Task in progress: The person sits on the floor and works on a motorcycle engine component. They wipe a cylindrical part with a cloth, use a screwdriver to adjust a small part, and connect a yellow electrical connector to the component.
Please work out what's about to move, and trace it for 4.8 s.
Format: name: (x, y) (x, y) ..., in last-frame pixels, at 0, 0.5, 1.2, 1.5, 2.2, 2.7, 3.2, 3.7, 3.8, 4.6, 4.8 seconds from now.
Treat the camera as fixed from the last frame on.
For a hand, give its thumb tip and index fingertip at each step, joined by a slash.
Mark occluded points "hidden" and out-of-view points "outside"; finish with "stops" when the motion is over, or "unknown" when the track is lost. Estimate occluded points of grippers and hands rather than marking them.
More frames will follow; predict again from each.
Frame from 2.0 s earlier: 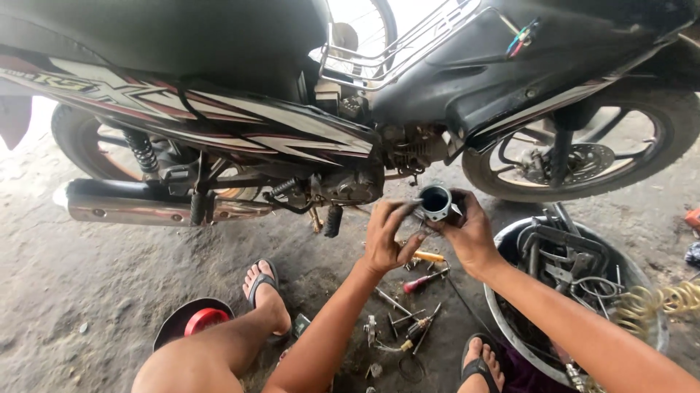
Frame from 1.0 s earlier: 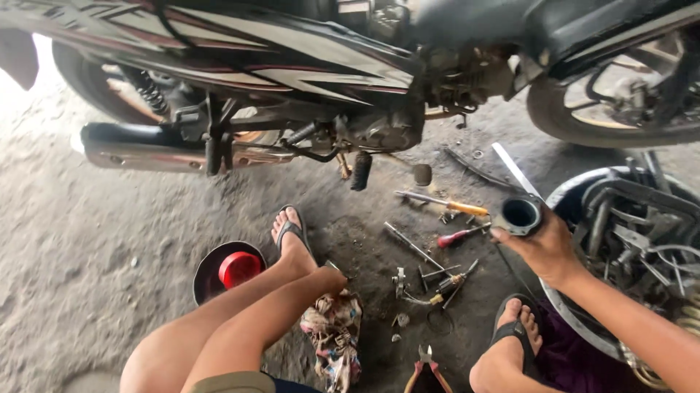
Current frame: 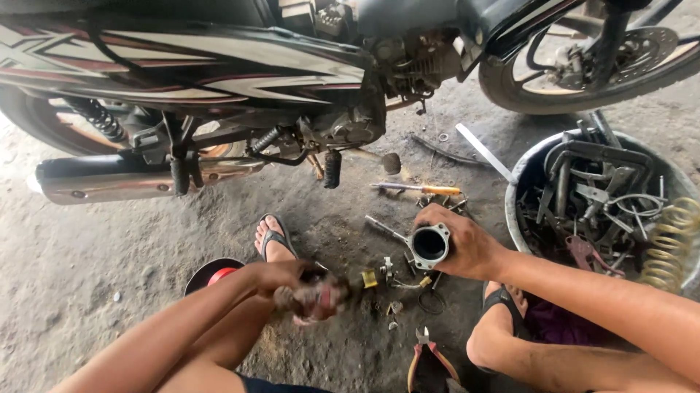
cylindrical metal motor housing: (430, 245) (402, 257) (387, 257) (395, 261) (409, 237) (415, 234) (411, 241) (407, 249) (410, 245) (404, 264) (409, 262)
dirty patterned cloth: (314, 299) (313, 261) (362, 236) (367, 241) (379, 274) (360, 245) (370, 258) (378, 247) (379, 242) (387, 286) (373, 268)
left hand: (303, 297)/(322, 278) (320, 244)/(339, 251) (384, 239)/(381, 226) (379, 247)/(386, 231) (397, 260)/(397, 258) (383, 255)/(382, 257) (386, 235)/(387, 234) (386, 272)/(383, 267) (385, 271)/(377, 267) (380, 296)/(378, 281) (385, 300)/(384, 289)
right hand: (423, 260)/(418, 230) (402, 277)/(387, 241) (386, 288)/(383, 261) (394, 279)/(387, 242) (399, 242)/(399, 214) (406, 257)/(403, 222) (411, 218)/(410, 215) (409, 272)/(401, 240) (411, 267)/(408, 239) (410, 283)/(404, 250) (405, 249)/(397, 242)

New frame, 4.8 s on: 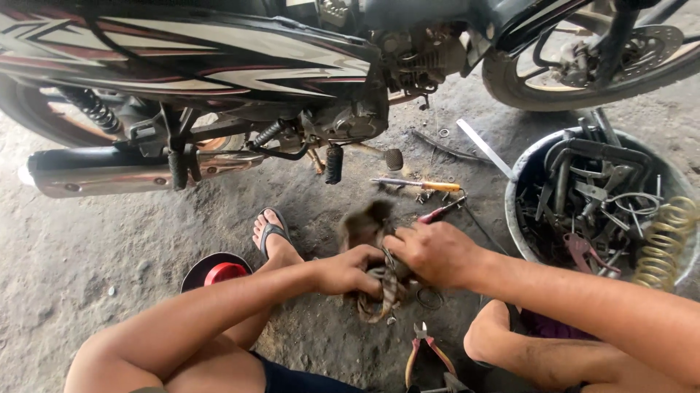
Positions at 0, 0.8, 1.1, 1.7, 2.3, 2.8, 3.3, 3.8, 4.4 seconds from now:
cylindrical metal motor housing: (408, 261) (437, 252) (448, 256) (444, 259) (423, 285) (433, 263) (448, 258) (429, 253) (450, 192)
dirty patterned cloth: (377, 267) (367, 259) (378, 255) (376, 267) (396, 314) (389, 287) (367, 290) (393, 248) (352, 303)
left hand: (385, 299)/(384, 288) (355, 266)/(380, 250) (357, 268)/(387, 246) (362, 271)/(385, 258) (392, 333)/(394, 316) (377, 297)/(388, 291) (359, 284)/(370, 266) (382, 274)/(382, 268) (301, 313)/(312, 313)
right hand: (404, 247)/(396, 241) (430, 278)/(418, 235) (431, 279)/(423, 248) (455, 291)/(433, 253) (422, 307)/(420, 296) (436, 280)/(413, 262) (457, 276)/(429, 234) (436, 275)/(413, 234) (437, 216)/(442, 173)

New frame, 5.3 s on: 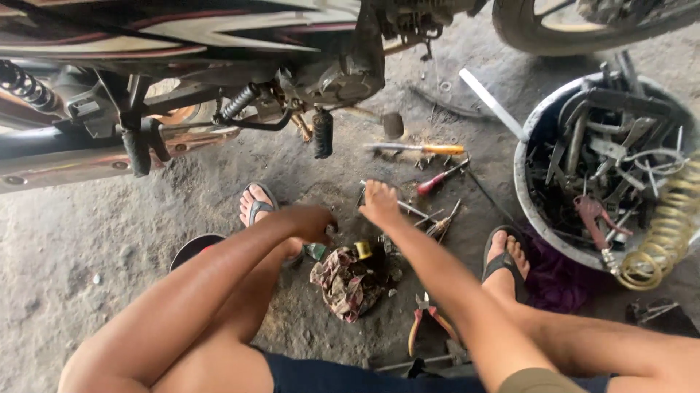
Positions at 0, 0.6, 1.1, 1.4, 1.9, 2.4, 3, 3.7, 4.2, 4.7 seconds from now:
round motor end cap with yellow connector: (388, 234) (388, 234) (388, 234) (377, 231) (381, 223) (391, 201) (366, 187) (391, 97) (390, 82) (370, 78)
left hand: (332, 249)/(331, 237) (336, 243)/(336, 233) (337, 236)/(339, 227) (338, 240)/(337, 229) (340, 230)/(341, 221) (398, 171)/(394, 158) (401, 220)/(398, 140) (384, 194)/(375, 124) (375, 193)/(374, 125) (373, 198)/(370, 131)
right hand: (362, 206)/(371, 179) (400, 187)/(407, 179) (396, 228)/(403, 221) (368, 241)/(383, 235) (380, 229)/(389, 230) (382, 196)/(403, 177) (430, 217)/(433, 196) (468, 176)/(475, 179) (391, 200)/(393, 184) (399, 193)/(406, 201)

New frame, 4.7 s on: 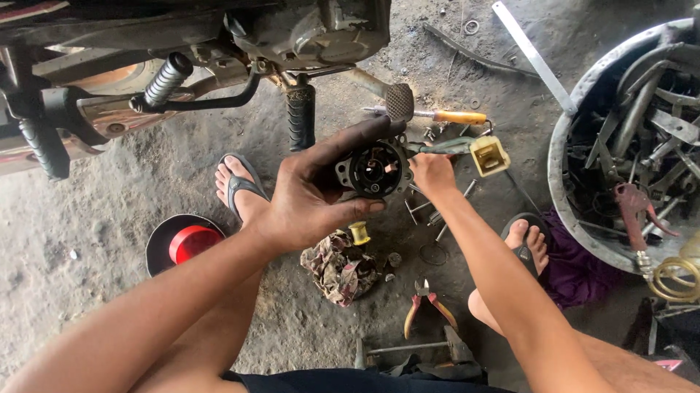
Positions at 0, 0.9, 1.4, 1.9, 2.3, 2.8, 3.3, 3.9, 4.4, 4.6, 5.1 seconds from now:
round motor end cap with yellow connector: (375, 169) (378, 169) (378, 166) (369, 164) (363, 165) (361, 166) (351, 169) (354, 171) (351, 164) (353, 156) (361, 158)
orange-handled soldering iron: (433, 115) (433, 115) (433, 115) (433, 115) (433, 115) (433, 115) (433, 115) (433, 115) (432, 111) (431, 110) (452, 85)
left hand: (380, 216)/(377, 122) (377, 212)/(377, 126) (376, 209)/(376, 126) (371, 207)/(365, 121) (369, 208)/(362, 125) (372, 210)/(362, 122) (364, 213)/(351, 123) (363, 212)/(356, 122) (351, 217)/(348, 119) (349, 208)/(346, 114) (354, 209)/(354, 120)
right hand: (412, 161)/(419, 170) (452, 119)/(454, 116) (477, 115)/(474, 116) (425, 161)/(426, 156) (362, 182)/(372, 169) (351, 188)/(361, 180) (362, 209)/(372, 208) (363, 181)/(375, 190) (453, 121)/(458, 114) (449, 111)/(458, 115) (466, 101)/(471, 97)

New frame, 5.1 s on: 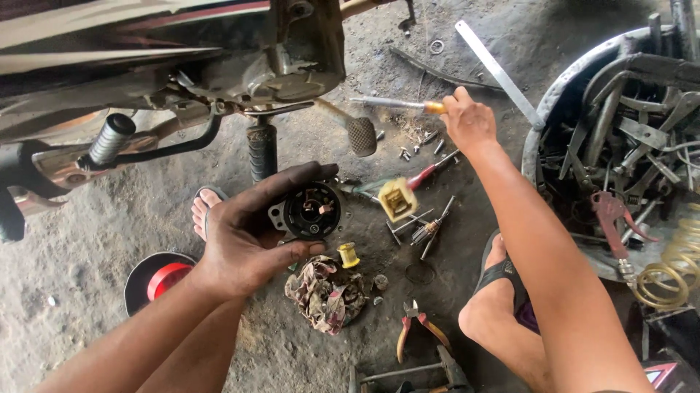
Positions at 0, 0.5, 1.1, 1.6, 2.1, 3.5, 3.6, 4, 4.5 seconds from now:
round motor end cap with yellow connector: (311, 210) (312, 205) (323, 178) (312, 146) (473, 144) outside outside outside outside
orange-handled soldering iron: (422, 106) (439, 130) stops
left hand: (315, 255)/(307, 168) (320, 251)/(313, 171) (321, 218)/(323, 163) (308, 183)/(309, 122) (460, 181)/(518, 119) outside outside outside outside
right hand: (447, 113)/(452, 109) (468, 97)/(469, 90) (524, 202)/(532, 197) outside (650, 329)/(652, 327) outside outside outside outside

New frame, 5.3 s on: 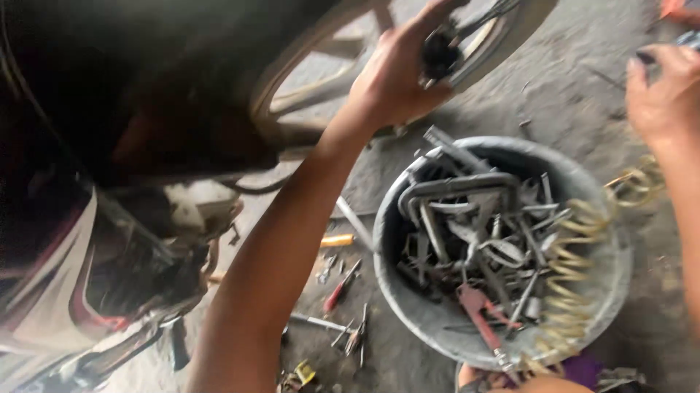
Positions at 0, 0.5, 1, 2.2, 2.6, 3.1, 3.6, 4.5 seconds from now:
round motor end cap with yellow connector: (440, 50) (359, 168) (277, 289) (284, 312) (256, 361) outside (287, 378) (290, 374)

